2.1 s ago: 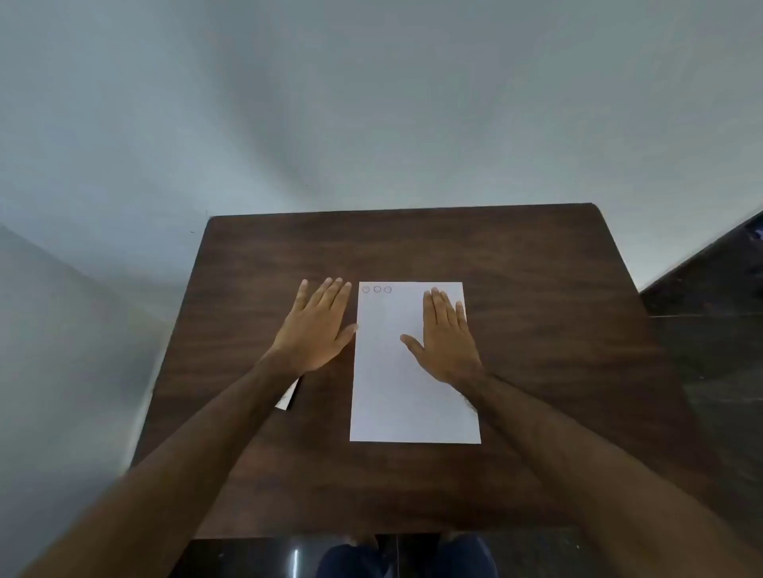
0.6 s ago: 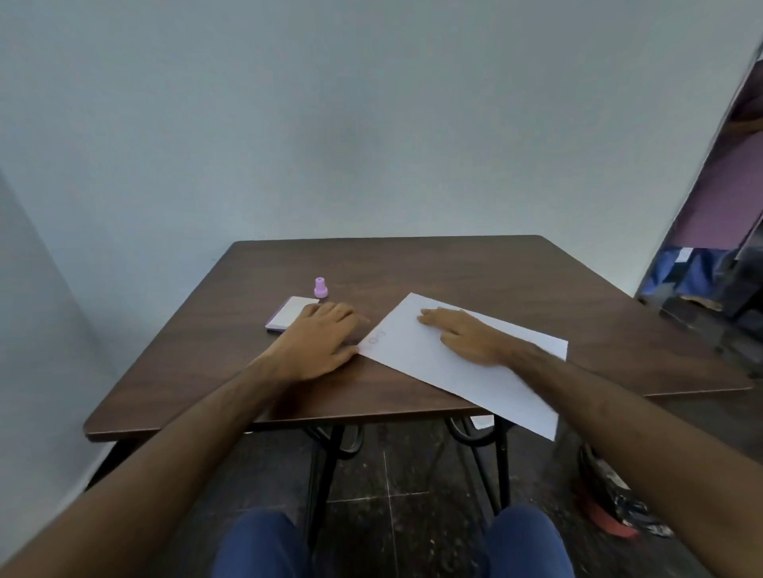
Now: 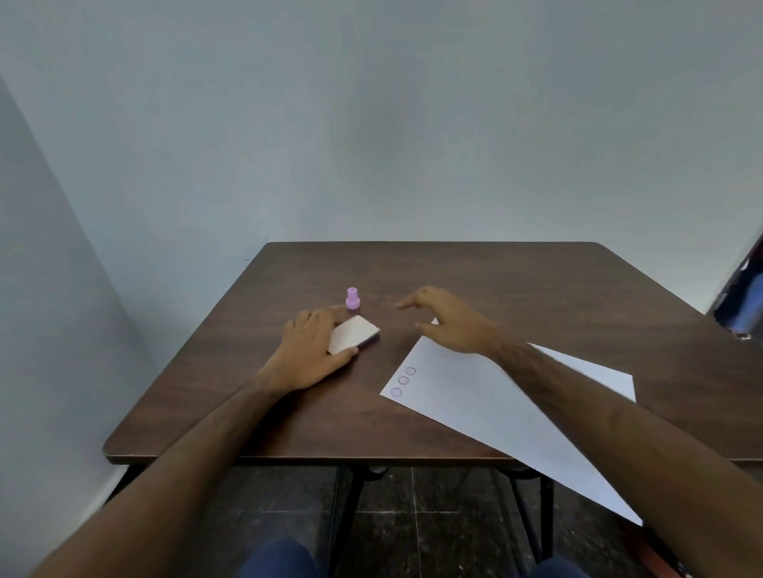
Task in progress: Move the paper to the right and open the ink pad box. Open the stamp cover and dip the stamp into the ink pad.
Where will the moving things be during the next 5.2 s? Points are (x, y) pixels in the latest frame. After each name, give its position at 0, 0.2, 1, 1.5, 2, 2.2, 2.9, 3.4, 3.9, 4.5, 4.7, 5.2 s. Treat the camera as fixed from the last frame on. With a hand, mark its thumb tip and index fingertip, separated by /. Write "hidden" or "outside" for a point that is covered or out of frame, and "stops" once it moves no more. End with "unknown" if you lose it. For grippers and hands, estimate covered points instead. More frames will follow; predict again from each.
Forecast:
purple ink pad: (354, 341) (380, 343) (383, 338) stops
white ink pad lid: (352, 334) (378, 336) (384, 321) (348, 285) (316, 315) stops
small pink stamp: (353, 297) (353, 297) (353, 297) (353, 297) (353, 297) (353, 297) (387, 290) (412, 302) (418, 306) (420, 297) stops
round pink stamp cap: (353, 306) (353, 306) (353, 306) (353, 306) (353, 306) (353, 306) (383, 305) (406, 304) (405, 307) (378, 300) (371, 301) (378, 313)
left hand: (352, 348)/(346, 313) (374, 351)/(377, 310) (376, 342)/(380, 313) (323, 288)/(330, 294) (280, 312)/(287, 318) (302, 303)/(301, 296) (389, 289)/(388, 292) (412, 312)/(410, 287) (411, 313)/(409, 300) (383, 302)/(378, 296) (373, 297)/(372, 297) (380, 304)/(374, 299)
right hand: (422, 329)/(403, 313) (413, 327)/(394, 313) (402, 327)/(391, 317) (409, 312)/(399, 299) (409, 308)/(399, 304) (410, 308)/(400, 306) (412, 303)/(407, 298) (417, 304)/(416, 299) (414, 307)/(411, 299) (422, 299)/(419, 294) stops

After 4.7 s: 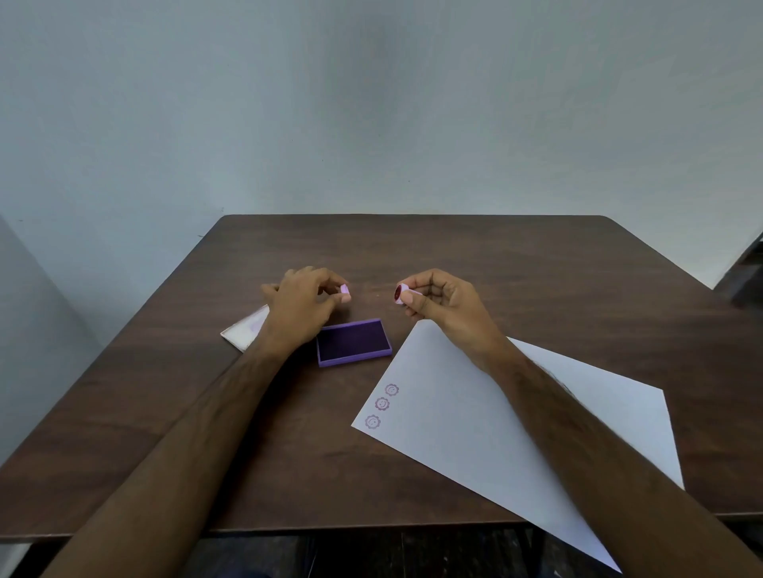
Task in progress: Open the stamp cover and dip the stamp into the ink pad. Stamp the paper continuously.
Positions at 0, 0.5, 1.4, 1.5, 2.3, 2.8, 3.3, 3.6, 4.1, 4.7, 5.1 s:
purple ink pad: (353, 342) (353, 342) (385, 328) (386, 336) (377, 341) (377, 341) (377, 341) (377, 341) (377, 341) (390, 331) (368, 328)
small pink stamp: (403, 293) (407, 295) (398, 301) (396, 303) (376, 333) (376, 333) (376, 335) (375, 335) (373, 334) (448, 278) (456, 282)
round pink stamp cap: (345, 292) (352, 307) hidden hidden (339, 306) stops
left hand: (346, 289)/(345, 287) (355, 298)/(348, 290) (404, 341)/(388, 287) (399, 316)/(391, 291) (367, 297)/(375, 299) (366, 302)/(374, 302) (373, 300)/(379, 295) (365, 290)/(376, 296) (355, 295)/(371, 294) (408, 349)/(397, 290) (378, 341)/(378, 280)
right hand: (406, 295)/(402, 288) (403, 294)/(400, 289) (397, 302)/(396, 295) (393, 304)/(393, 297) (369, 336)/(379, 331) (369, 332)/(379, 328) (370, 333)/(382, 329) (369, 334)/(381, 330) (369, 335)/(384, 326) (455, 281)/(443, 276) (462, 284)/(448, 280)

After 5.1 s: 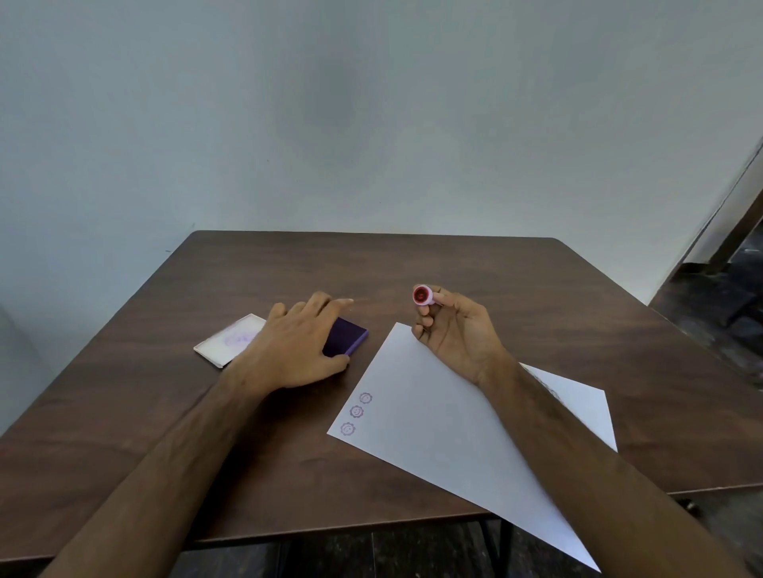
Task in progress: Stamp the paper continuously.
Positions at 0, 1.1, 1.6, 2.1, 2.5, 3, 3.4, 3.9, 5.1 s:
small pink stamp: (423, 296) (394, 348) (372, 371) (372, 376) (372, 375) (371, 374) (372, 375) (371, 374) (410, 315)
left hand: (351, 353)/(351, 295) (367, 373)/(381, 359) (351, 353)/(359, 366) (355, 354)/(367, 361) (353, 352)/(369, 359) (358, 354)/(368, 357) (359, 355)/(368, 354) (359, 360)/(367, 356) (291, 307)/(316, 294)
right hand: (429, 298)/(416, 294) (392, 340)/(388, 347) (367, 367)/(369, 373) (366, 373)/(369, 376) (364, 376)/(369, 376) (361, 380)/(369, 377) (362, 380)/(370, 376) (360, 381)/(369, 377) (415, 308)/(403, 315)

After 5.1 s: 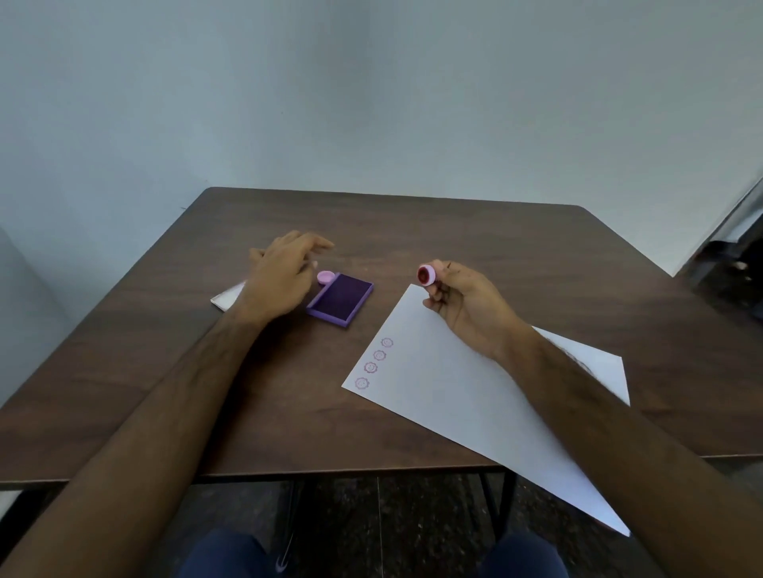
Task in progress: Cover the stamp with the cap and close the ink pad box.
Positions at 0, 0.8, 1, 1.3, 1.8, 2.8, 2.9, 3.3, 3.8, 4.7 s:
white ink pad lid: (230, 297) (230, 297) (230, 297) (230, 297) (230, 297) (230, 297) (230, 297) (230, 297) (230, 297) (258, 282)
small pink stamp: (428, 274) (416, 240) (412, 240) (397, 244) (375, 252) (370, 255) (371, 253) (320, 238) (315, 257) (316, 258)
round pink stamp cap: (325, 278) (327, 277) (328, 277) (338, 253) (356, 250) (357, 257) (358, 255) (311, 243) (315, 266) (316, 269)
left hand: (308, 263)/(332, 251) (325, 277)/(334, 265) (331, 272)/(335, 266) (342, 261)/(347, 240) (362, 261)/(356, 225) (364, 266)/(360, 239) (364, 263)/(364, 242) (325, 241)/(321, 240) (320, 255)/(309, 245) (262, 296)/(234, 256)
right hand: (434, 268)/(421, 274) (421, 232)/(416, 242) (416, 234)/(410, 242) (404, 239)/(392, 243) (377, 252)/(372, 250) (370, 259)/(366, 251) (369, 256)/(366, 247) (383, 251)/(377, 243) (382, 265)/(375, 260) (367, 304)/(357, 273)

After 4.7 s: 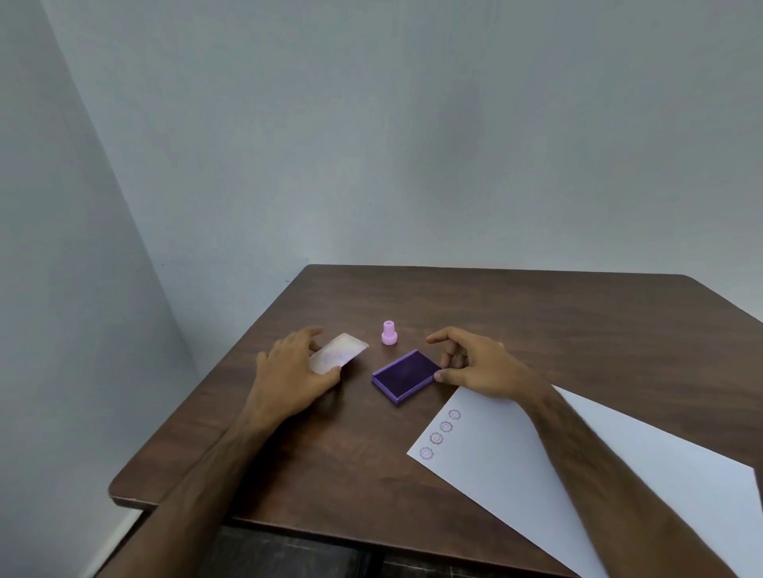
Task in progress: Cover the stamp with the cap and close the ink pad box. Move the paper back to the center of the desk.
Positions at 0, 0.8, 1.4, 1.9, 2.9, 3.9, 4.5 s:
purple ink pad: (405, 377) (405, 377) (405, 377) (405, 377) (407, 384) (365, 368) hidden
white ink pad lid: (337, 354) (418, 326) (408, 340) (409, 363) (406, 374) (363, 360) hidden
left hand: (341, 364)/(321, 328) (379, 322)/(389, 302) (374, 346)/(381, 341) (372, 373)/(381, 362) (376, 385)/(385, 377) (371, 374)/(355, 358) (391, 360)/(378, 357)
right hand: (435, 377)/(426, 346) (443, 323)/(441, 322) (439, 343)/(434, 335) (455, 354)/(429, 347) (430, 366)/(421, 352) (433, 363)/(416, 352) (524, 357)/(500, 360)

